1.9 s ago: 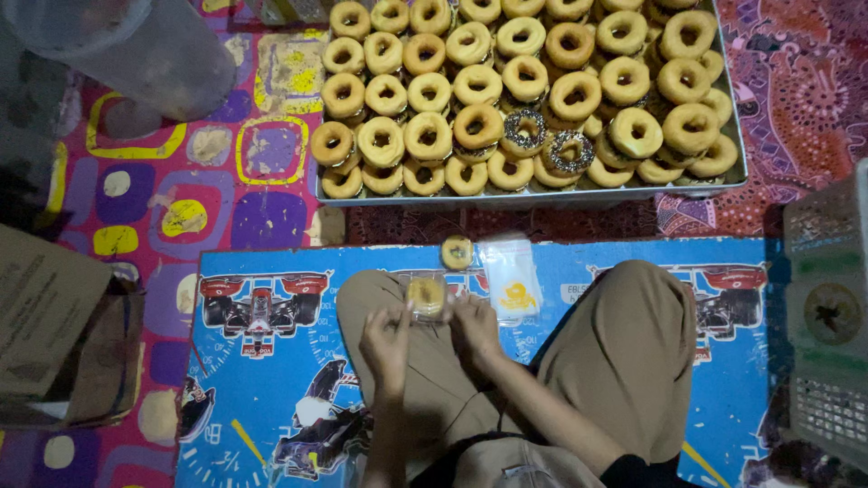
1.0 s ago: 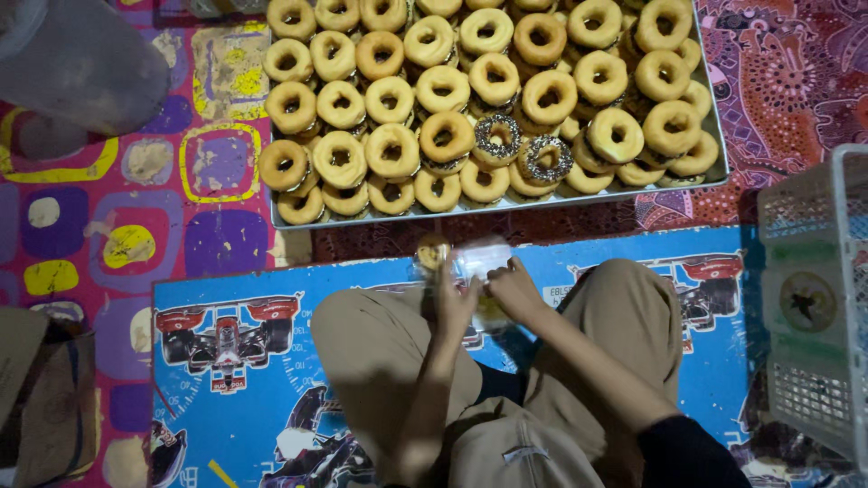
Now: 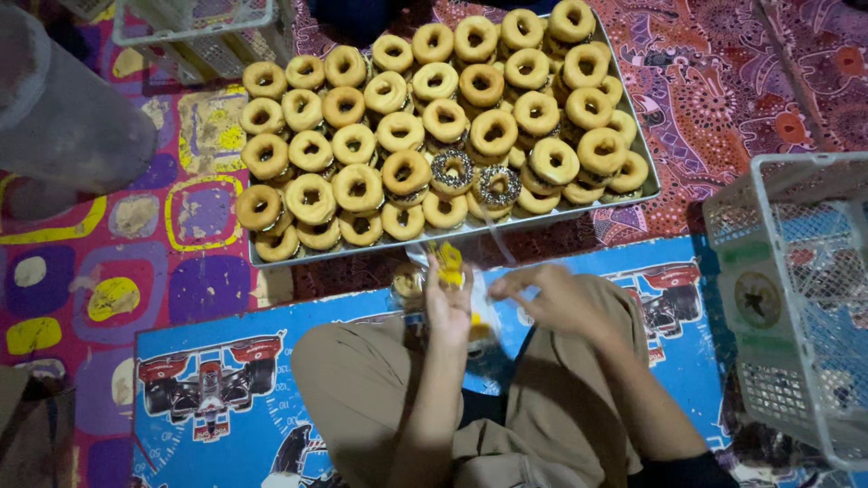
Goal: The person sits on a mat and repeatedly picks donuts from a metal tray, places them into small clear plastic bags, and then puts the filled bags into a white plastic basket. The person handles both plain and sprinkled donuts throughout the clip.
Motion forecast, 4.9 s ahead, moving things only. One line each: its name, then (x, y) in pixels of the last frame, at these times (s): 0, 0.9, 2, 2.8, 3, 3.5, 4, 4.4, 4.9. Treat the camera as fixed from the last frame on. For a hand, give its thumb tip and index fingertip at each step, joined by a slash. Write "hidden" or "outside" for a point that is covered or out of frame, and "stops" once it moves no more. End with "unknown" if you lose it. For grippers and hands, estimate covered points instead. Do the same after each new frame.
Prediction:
sprinkled donut: (553, 160) (553, 160) (553, 160) (535, 183) (511, 299) (493, 312) (448, 299) (473, 348) (504, 423)
small clear plastic bag: (449, 264) (519, 242) (461, 291) (422, 265) (431, 266) (428, 292) (438, 309) (467, 358) (498, 433)
left hand: (430, 259)/(440, 255) (456, 313)/(455, 302) (437, 295)/(428, 262) (394, 255)/(416, 244) (397, 253)/(425, 238) (395, 292)/(416, 267) (448, 324)/(451, 262) (445, 329)/(437, 299) (487, 391)/(490, 387)
right hand: (496, 290)/(488, 288) (545, 235)/(555, 203) (483, 346)/(453, 315) (542, 201)/(548, 162) (520, 337)/(537, 290) (509, 357)/(525, 330) (473, 353)/(484, 318) (493, 397)/(481, 385) (493, 413)/(469, 385)

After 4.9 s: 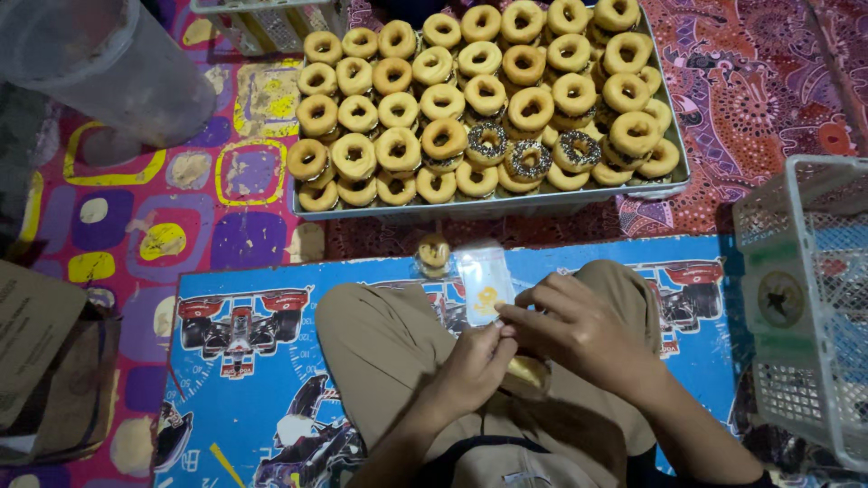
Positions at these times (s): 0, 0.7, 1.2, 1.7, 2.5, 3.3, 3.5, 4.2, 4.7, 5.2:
bagged donut: (433, 259) (433, 259) (433, 259) (433, 259) hidden (768, 322) outside (735, 278) (675, 283) hidden
bagged donut: (433, 251) (433, 251) (433, 251) (433, 251) hidden (772, 332) outside (749, 276) (692, 281) hidden
sprinkled donut: (523, 375) (460, 282) (458, 333) (397, 333) (438, 265) (774, 345) outside (764, 274) (711, 279) (722, 253)
small clear plastic bag: (521, 369) (459, 283) (458, 328) (398, 338) (439, 271) (770, 343) outside (762, 274) (710, 279) (722, 253)
white plastic basket: (810, 305) (810, 305) (810, 305) (810, 305) (810, 305) (810, 305) outside (841, 381) (810, 375) (810, 375)
left hand: (511, 338)/(514, 337) (450, 292)/(436, 261) (444, 277)/(446, 278) (378, 338)/(375, 348) (428, 262)/(418, 265) (680, 299)/(691, 272) (809, 330)/(827, 328) (745, 403)/(762, 407) (733, 397)/(753, 368) (567, 328)/(567, 315)
right hand: (521, 339)/(503, 307) (488, 320)/(502, 267) (470, 299)/(456, 285) (419, 340)/(423, 355) (441, 265)/(459, 266) (773, 342)/(768, 331) outside (725, 276)/(769, 273) (704, 276)/(729, 265) (744, 258)/(751, 242)

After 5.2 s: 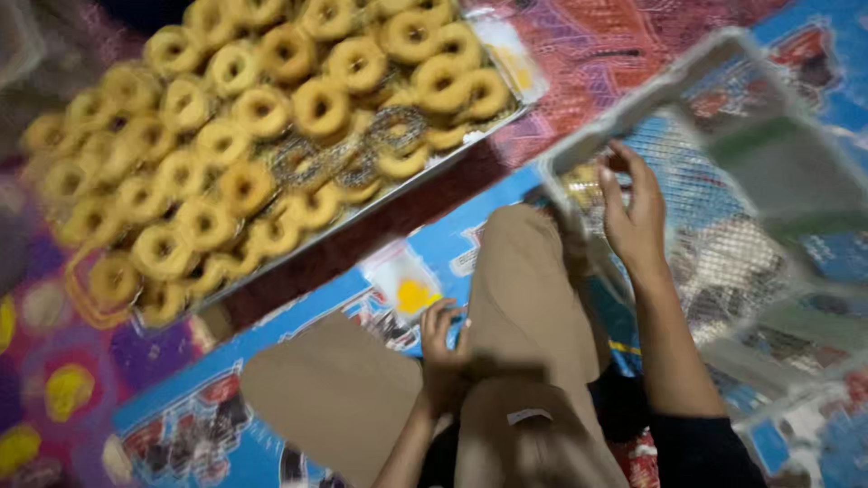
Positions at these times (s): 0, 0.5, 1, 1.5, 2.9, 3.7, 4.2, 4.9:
sprinkled donut: (442, 83) (442, 83) (442, 83) (442, 83) (379, 316) (451, 416) (407, 423) (339, 434)
small clear plastic bag: hidden (412, 283) (456, 299) (391, 272) (372, 303) (449, 404) (403, 424) (337, 425)
left hand: (469, 326)/(464, 314) (404, 367)/(396, 353) (437, 298)/(447, 287) (347, 263)/(353, 258) (331, 329)/(319, 278) (421, 356)/(418, 353) (384, 455)/(364, 460) (288, 395)/(290, 389)
right hand: (607, 185)/(609, 162) (443, 288)/(443, 281) (461, 318)/(451, 310) (431, 310)/(421, 288) (403, 359)/(390, 319) (444, 397)/(433, 386) (414, 443)/(393, 433) (428, 325)/(404, 306)

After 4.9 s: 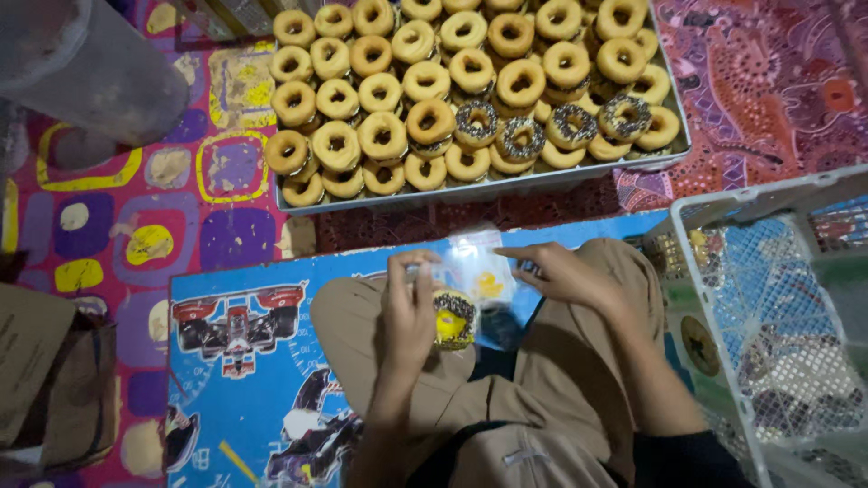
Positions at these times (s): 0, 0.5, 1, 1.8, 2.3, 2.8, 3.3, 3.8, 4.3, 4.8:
sprinkled donut: (449, 320) (399, 327) (432, 246) stops
small clear plastic bag: (448, 313) (399, 330) (432, 247) stops
sprinkled donut: (624, 117) (624, 117) (624, 117) (624, 117) (624, 117) (558, 224) (482, 252) (472, 251) (487, 268) (539, 352)
small clear plastic bag: hidden hidden (477, 265) (522, 240) (448, 237) (447, 228) (472, 246) (473, 252) (486, 271) (538, 348)
left hand: (431, 264)/(430, 262) (384, 327)/(373, 340) (410, 240)/(403, 241) (537, 278)/(531, 247) (431, 219)/(438, 218) (418, 218)/(437, 204) (455, 232)/(466, 192) (474, 248)/(502, 223) (488, 264)/(513, 253) (530, 317)/(542, 312)
right hand: (520, 288)/(504, 264) (424, 333)/(424, 342) (478, 263)/(475, 247) (521, 279)/(517, 249) (593, 167)/(628, 140) (566, 243)/(599, 209) (498, 293)/(508, 240) (526, 307)/(529, 301) (529, 314)/(504, 305) (526, 310)/(528, 289)

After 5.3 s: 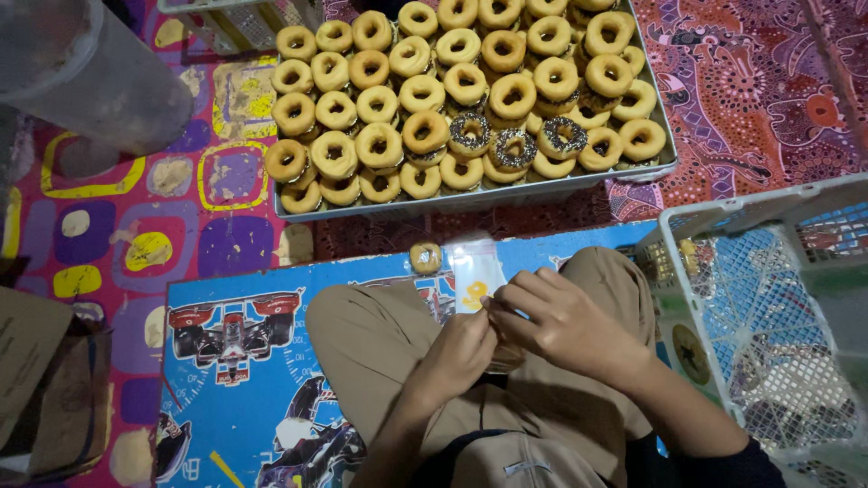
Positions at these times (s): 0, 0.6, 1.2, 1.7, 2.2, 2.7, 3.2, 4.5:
sprinkled donut: (505, 352) (447, 274) (425, 333) (387, 323) (425, 251) stops
small clear plastic bag: (503, 347) (447, 274) (425, 325) (387, 326) (425, 254) stops
sprinkled donut: (562, 137) (562, 137) (562, 137) (562, 137) (562, 137) (562, 137) (562, 137) (495, 245)
small clear plastic bag: hidden hidden hidden hidden (474, 275) (470, 273) (498, 254) (485, 234)
left hand: (493, 324)/(498, 322) (434, 287)/(423, 256) (405, 279)/(409, 277) (361, 329)/(358, 332) (413, 258)/(403, 261) (441, 272)/(432, 259) (517, 271)/(521, 263) (458, 239)/(470, 210)
right hand: (515, 334)/(493, 307) (472, 326)/(481, 258) (441, 287)/(434, 286) (414, 332)/(413, 342) (517, 244)/(509, 233) (473, 271)/(473, 261) (513, 286)/(504, 264) (505, 270)/(524, 246)

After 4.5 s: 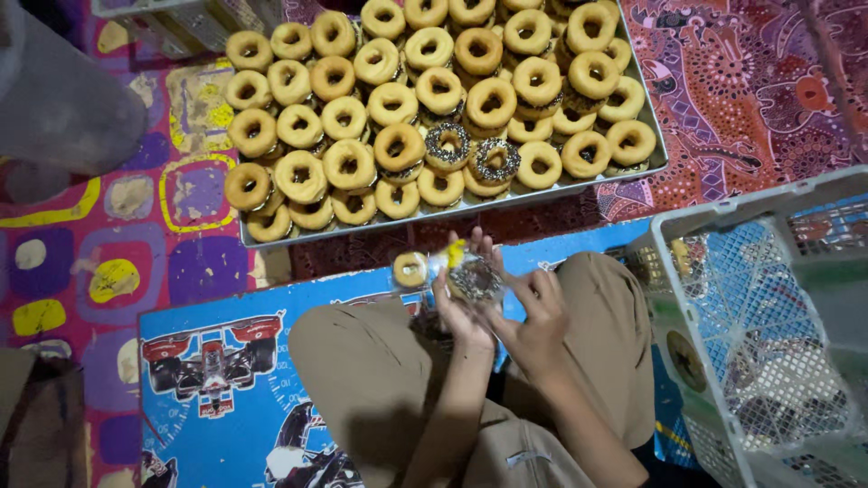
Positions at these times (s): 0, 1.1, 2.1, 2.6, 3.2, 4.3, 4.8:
sprinkled donut: (410, 275) (410, 275) (410, 275) (410, 275) (410, 275) (369, 359) (415, 386)
small clear plastic bag: (410, 275) (410, 275) (410, 275) (410, 275) (410, 275) (368, 359) (415, 387)
sprinkled donut: (410, 268) (410, 268) (410, 268) (410, 268) (410, 268) (364, 341) (408, 367)
small clear plastic bag: (410, 270) (410, 270) (410, 270) (410, 270) (410, 270) (364, 341) (408, 367)
sprinkled donut: (475, 277) (509, 394) (437, 316) (409, 363) (371, 362) (353, 324) (402, 353)
small clear plastic bag: (464, 264) (507, 390) (438, 314) (410, 356) (376, 363) (358, 324) (401, 351)
left hand: (435, 268)/(448, 234) (497, 353)/(510, 347) (431, 357)/(408, 319) (379, 316)/(381, 315) (351, 373)/(347, 374) (380, 354)/(332, 317) (401, 392)/(384, 332)
right hand: (486, 304)/(505, 279) (495, 359)/(494, 339) (453, 342)/(453, 283) (420, 321)/(412, 316) (402, 364)/(401, 371) (367, 374)/(372, 313) (400, 399)/(396, 330)

